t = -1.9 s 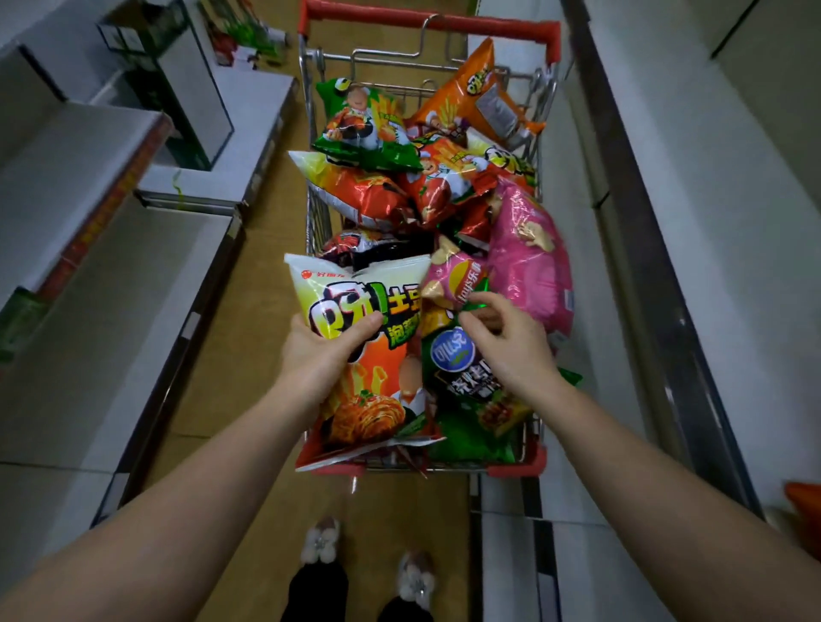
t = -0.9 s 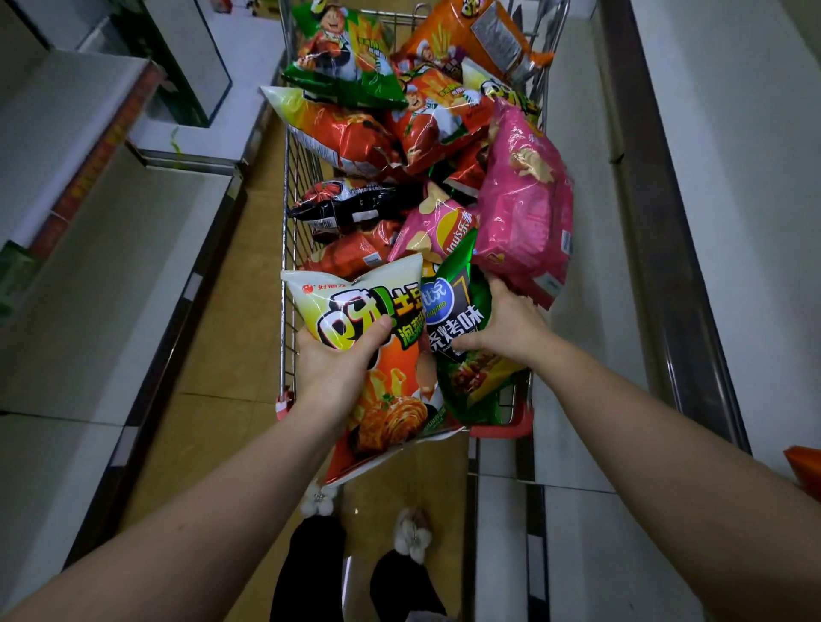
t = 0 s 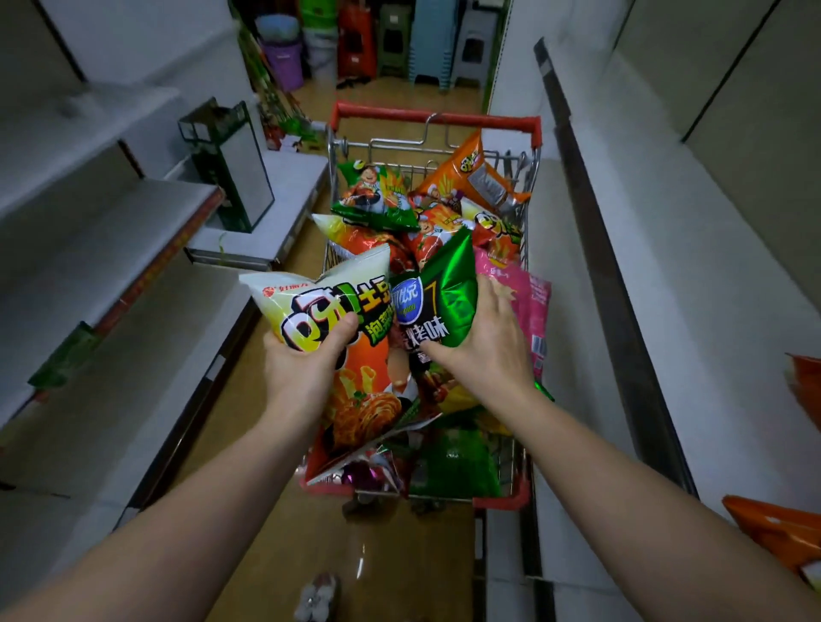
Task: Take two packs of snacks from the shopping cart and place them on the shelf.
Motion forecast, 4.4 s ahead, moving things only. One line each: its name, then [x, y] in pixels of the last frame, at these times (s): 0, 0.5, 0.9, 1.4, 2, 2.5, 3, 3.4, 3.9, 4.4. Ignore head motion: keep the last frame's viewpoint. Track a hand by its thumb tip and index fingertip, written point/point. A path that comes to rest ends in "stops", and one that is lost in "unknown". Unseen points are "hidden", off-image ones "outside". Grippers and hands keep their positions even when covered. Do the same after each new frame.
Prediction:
orange and cream kimchi potato snack bag: [346, 359] [330, 182] [337, 56] outside hidden hidden hidden hidden hidden hidden
green Copico barbecue chip bag: [439, 321] [461, 165] [508, 60] outside hidden hidden hidden hidden hidden hidden
left hand: [363, 309]/[313, 315] [344, 107]/[288, 113] outside outside unknown
right hand: [419, 337]/[477, 262] [428, 170]/[523, 90] [462, 56]/outside unknown

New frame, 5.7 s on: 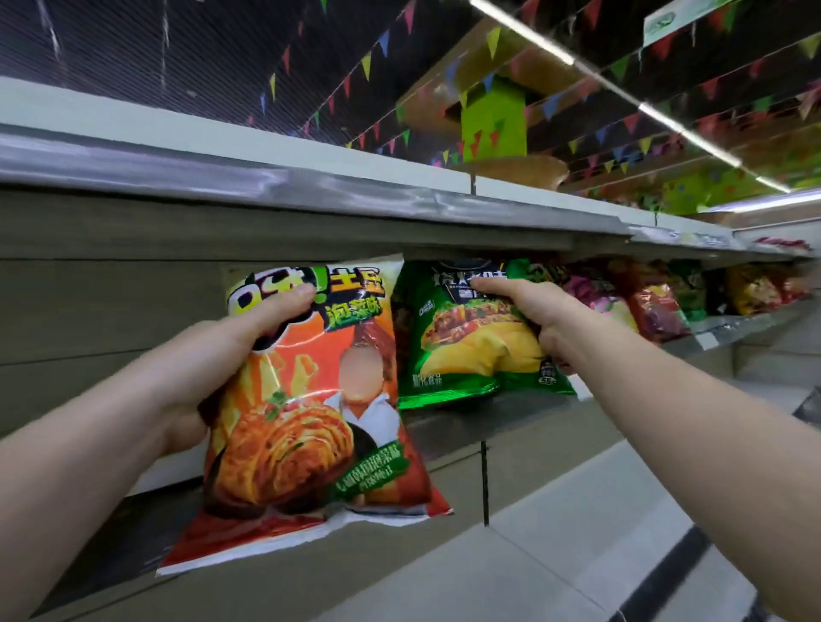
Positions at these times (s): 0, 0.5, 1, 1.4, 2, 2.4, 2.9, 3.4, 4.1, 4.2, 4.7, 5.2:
orange and cream kimchi potato snack bag: hidden hidden [460, 354] [491, 328] [492, 325] [507, 323] [496, 324] hidden hidden hidden hidden hidden
green Copico barbecue chip bag: [475, 331] [442, 322] [488, 325] [435, 276] [435, 276] [435, 276] [435, 276] hidden hidden hidden hidden hidden
right hand: [464, 289]/[487, 303] [423, 288]/[440, 292] [473, 291]/[474, 266] [533, 285]/[519, 275] [510, 321]/[512, 292] [506, 304]/[502, 267] [270, 368]/[250, 317] unknown

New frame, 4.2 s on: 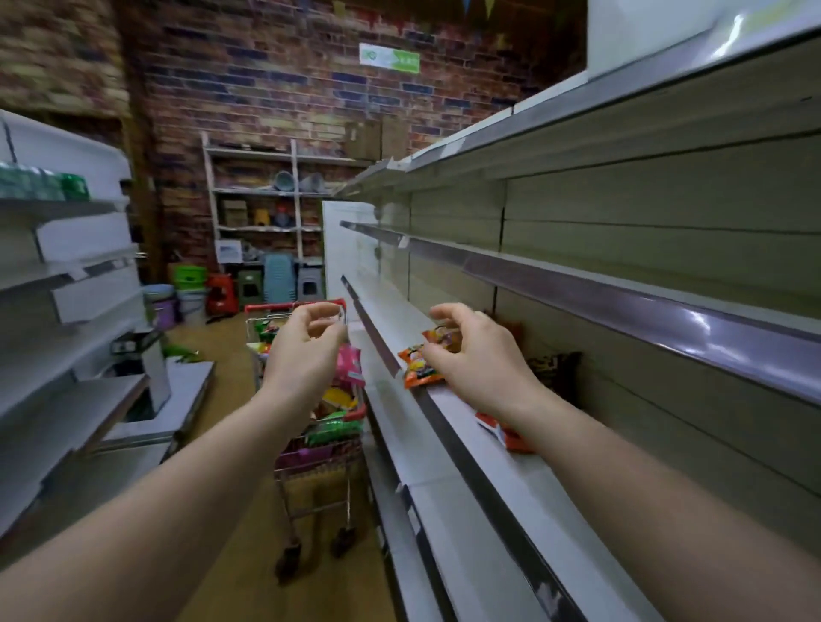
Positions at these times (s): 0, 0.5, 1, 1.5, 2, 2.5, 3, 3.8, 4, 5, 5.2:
pink Lay's tomato chip bag: [348, 364] [348, 364] [348, 364] [348, 364] [343, 362] [338, 359] [337, 336] [308, 329] [307, 334] [283, 342] [283, 344]
left hand: [339, 313]/[338, 302] [295, 323]/[293, 316] [261, 328]/[257, 326] [299, 328]/[298, 330] [325, 345]/[322, 351] [327, 342]/[335, 347] [320, 316]/[329, 318] [307, 309]/[298, 321] [304, 313]/[297, 325] [284, 323]/[268, 334] [284, 324]/[268, 335]
right hand: [423, 337]/[424, 302] [356, 328]/[356, 311] [311, 322]/[318, 316] [331, 337]/[338, 334] [339, 350]/[349, 347] [334, 345]/[343, 346] [328, 325]/[336, 329] [312, 309]/[313, 321] [310, 323]/[312, 325] [310, 326]/[320, 325] [306, 330]/[320, 337]

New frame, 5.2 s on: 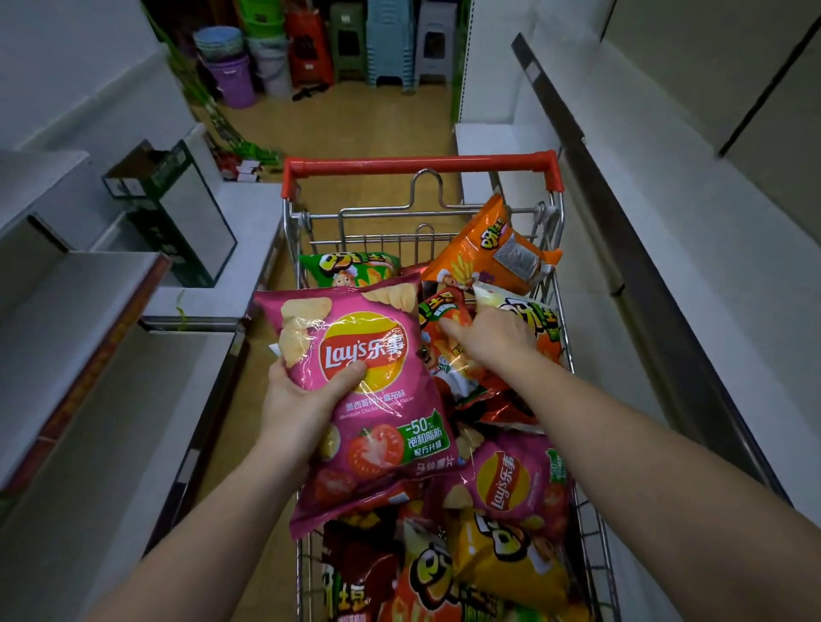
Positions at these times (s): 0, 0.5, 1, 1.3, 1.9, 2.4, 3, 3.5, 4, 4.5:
pink Lay's tomato chip bag: [366, 398] [376, 387] [391, 360] [397, 339] [345, 177] hidden hidden hidden hidden hidden
red tomato potato snack bag: [452, 346] [459, 339] [478, 297] [514, 260] [762, 162] hidden hidden hidden hidden hidden
left hand: [364, 366]/[319, 349] [377, 363]/[327, 340] [404, 334]/[325, 305] [419, 305]/[324, 276] [396, 132]/[208, 18] unknown
right hand: [441, 315]/[478, 324] [429, 341]/[470, 327] [455, 326]/[500, 278] [492, 300]/[553, 237] [710, 242]/outside unknown

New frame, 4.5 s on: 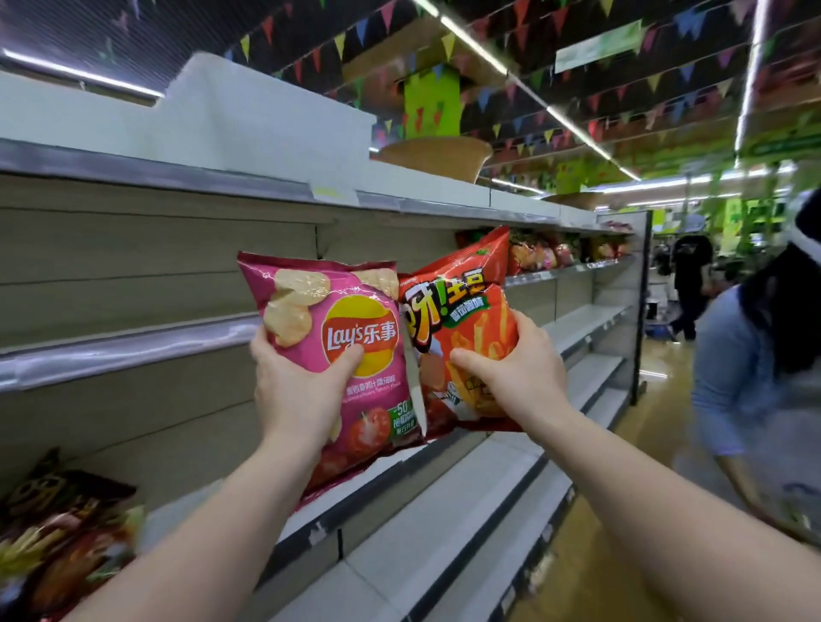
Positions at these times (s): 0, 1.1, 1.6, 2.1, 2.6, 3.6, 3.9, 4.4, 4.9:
pink Lay's tomato chip bag: [344, 365] [443, 281] [483, 264] [482, 262] [483, 256] [492, 253] stops
red tomato potato snack bag: [462, 336] [509, 274] [537, 261] [509, 257] [481, 257] hidden hidden hidden hidden
left hand: [360, 337]/[278, 315] [453, 264]/[415, 258] [494, 242]/[461, 249] [481, 242]/[467, 251] [474, 243]/[468, 252] [481, 242]/[473, 246] [479, 246]/[465, 246] [468, 240]/[443, 241] [445, 246]/[442, 239]
right hand: [448, 343]/[490, 308] [500, 274]/[525, 265] [533, 252]/[545, 253] [508, 247]/[509, 254] [474, 247]/[475, 255] [485, 239]/[479, 238] [487, 246]/[480, 236] [482, 249]/[485, 254] [458, 251]/[447, 239]

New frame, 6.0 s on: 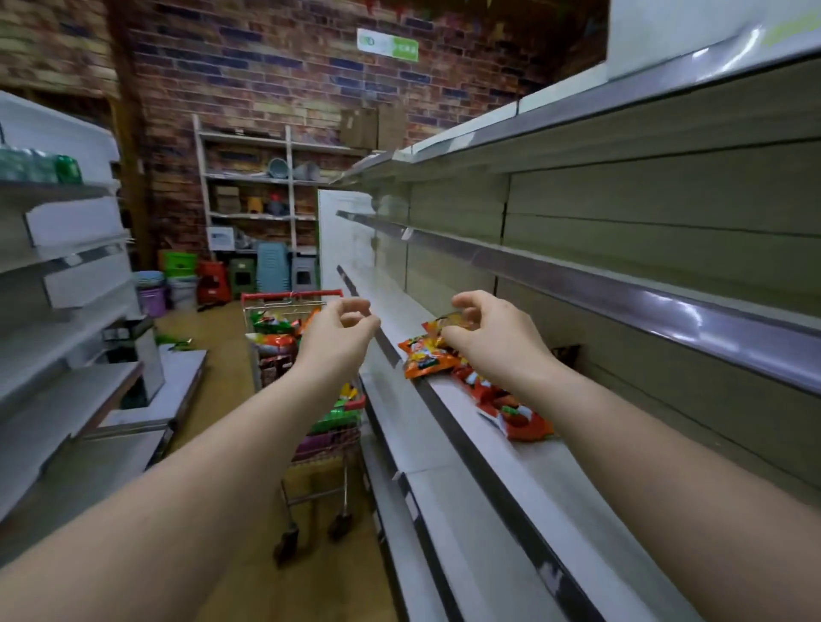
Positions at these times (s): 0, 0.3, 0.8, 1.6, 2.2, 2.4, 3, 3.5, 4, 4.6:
orange and cream kimchi potato snack bag: hidden hidden [305, 395] [305, 395] [307, 399] [307, 397] [293, 363] [291, 362] [292, 351] [280, 283]
pink Lay's tomato chip bag: hidden [333, 365] [333, 365] [333, 365] [333, 365] [333, 365] [333, 365] [330, 370] [323, 358] [313, 287]
left hand: [376, 310]/[371, 298] [339, 340]/[336, 332] [287, 339]/[285, 336] [298, 362]/[297, 366] [309, 381]/[297, 396] [312, 377]/[304, 394] [299, 351]/[292, 360] [297, 354]/[279, 357] [299, 349]/[283, 345] [289, 283]/[266, 277]
right hand: [445, 322]/[447, 292] [389, 352]/[395, 334] [334, 345]/[340, 336] [316, 365]/[321, 367] [314, 385]/[323, 393] [313, 382]/[324, 393] [322, 351]/[322, 354] [327, 366]/[329, 353] [316, 356]/[324, 350] [302, 280]/[315, 278]

